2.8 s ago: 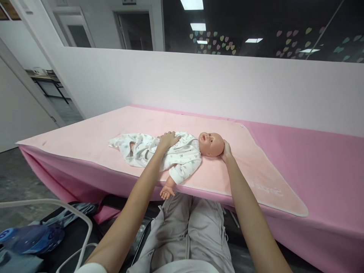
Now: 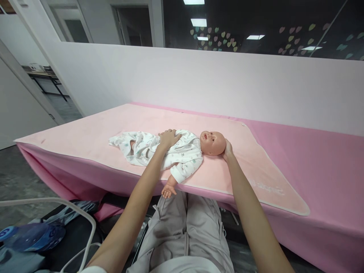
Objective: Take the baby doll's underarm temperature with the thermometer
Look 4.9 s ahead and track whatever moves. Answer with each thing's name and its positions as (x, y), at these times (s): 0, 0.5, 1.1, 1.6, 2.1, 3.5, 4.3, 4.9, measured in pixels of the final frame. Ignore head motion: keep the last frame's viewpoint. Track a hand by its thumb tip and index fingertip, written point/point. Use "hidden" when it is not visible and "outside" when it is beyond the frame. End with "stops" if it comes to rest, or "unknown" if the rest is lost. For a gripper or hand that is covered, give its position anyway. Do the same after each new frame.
left hand: (181, 135)/(176, 134) (181, 135)/(177, 134) (181, 134)/(176, 134) (181, 135)/(176, 134) (181, 135)/(176, 134) (181, 135)/(176, 134) (185, 136)/(188, 131) (182, 129)/(180, 134)
right hand: (221, 138)/(215, 136) (221, 138)/(215, 136) (221, 138)/(214, 136) (221, 137)/(214, 136) (222, 138)/(215, 137) (222, 138)/(215, 137) (228, 135)/(227, 131) (189, 138)/(185, 138)

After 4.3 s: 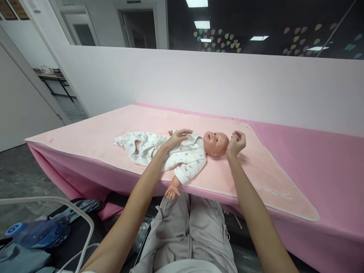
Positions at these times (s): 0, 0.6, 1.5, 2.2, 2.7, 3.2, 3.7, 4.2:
thermometer with blue end: hidden hidden (191, 130) (204, 139) (216, 165) (214, 164) stops
left hand: (189, 136)/(192, 132) (186, 129)/(184, 135) (183, 133)/(186, 134) (190, 139)/(190, 137) (195, 146)/(195, 142) (193, 147)/(196, 144) (195, 141)/(196, 139) (194, 139)/(196, 140)
right hand: (233, 136)/(232, 132) (193, 139)/(189, 139) (207, 128)/(205, 130) (217, 140)/(217, 142) (223, 173)/(223, 176) (195, 143)/(193, 143) (196, 144)/(194, 140) (198, 141)/(195, 137)

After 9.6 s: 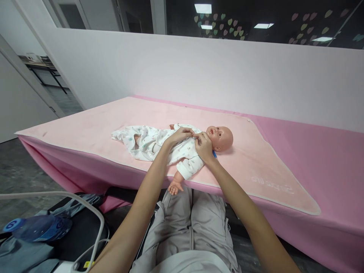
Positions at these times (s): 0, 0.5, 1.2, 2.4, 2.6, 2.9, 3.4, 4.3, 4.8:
left hand: (191, 136)/(196, 137) (192, 135)/(196, 136) (192, 132)/(194, 132) (182, 139)/(183, 139) (182, 139)/(184, 139) (183, 140)/(186, 140) (184, 143)/(185, 141) stops
right hand: (198, 139)/(193, 137) (199, 138)/(194, 136) (188, 141)/(185, 140) (187, 143)/(184, 142) (187, 144)/(186, 143) (187, 141)/(187, 142) stops

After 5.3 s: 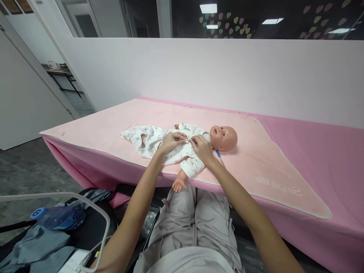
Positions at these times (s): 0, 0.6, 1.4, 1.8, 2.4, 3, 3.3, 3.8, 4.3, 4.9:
thermometer with blue end: (221, 159) (221, 159) (221, 159) (221, 159) (221, 159) (221, 159) (221, 159) (221, 159) (225, 157) (230, 156)
left hand: (188, 142)/(187, 141) (184, 139)/(186, 137) (171, 148)/(176, 144) (173, 149)/(177, 145) (173, 147)/(177, 145) (173, 145)/(176, 144) (173, 147)/(176, 146) (174, 143)/(176, 143) (175, 145)/(178, 144) (192, 128)/(194, 129)
right hand: (191, 140)/(191, 142) (193, 140)/(191, 139) (181, 143)/(180, 144) (180, 143)/(179, 142) (180, 143)/(180, 143) (180, 143)/(179, 143) (180, 143)/(180, 143) (181, 140)/(181, 142) (209, 159)/(209, 152) (233, 151)/(232, 156)

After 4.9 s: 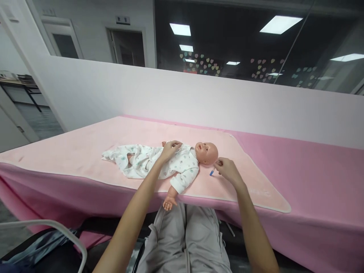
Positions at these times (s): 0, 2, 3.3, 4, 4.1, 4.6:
thermometer with blue end: (214, 169) hidden (207, 172) stops
left hand: (180, 147)/(182, 147) (188, 154)/(188, 154) (182, 150)/(182, 153) (175, 157)/(176, 156) (176, 156)/(176, 155) (177, 155)/(178, 153)
right hand: (216, 165)/(216, 169) (200, 161)/(195, 160) (191, 151)/(187, 144) (190, 152)/(185, 146) (190, 152)/(185, 147) (179, 154)/(179, 155)

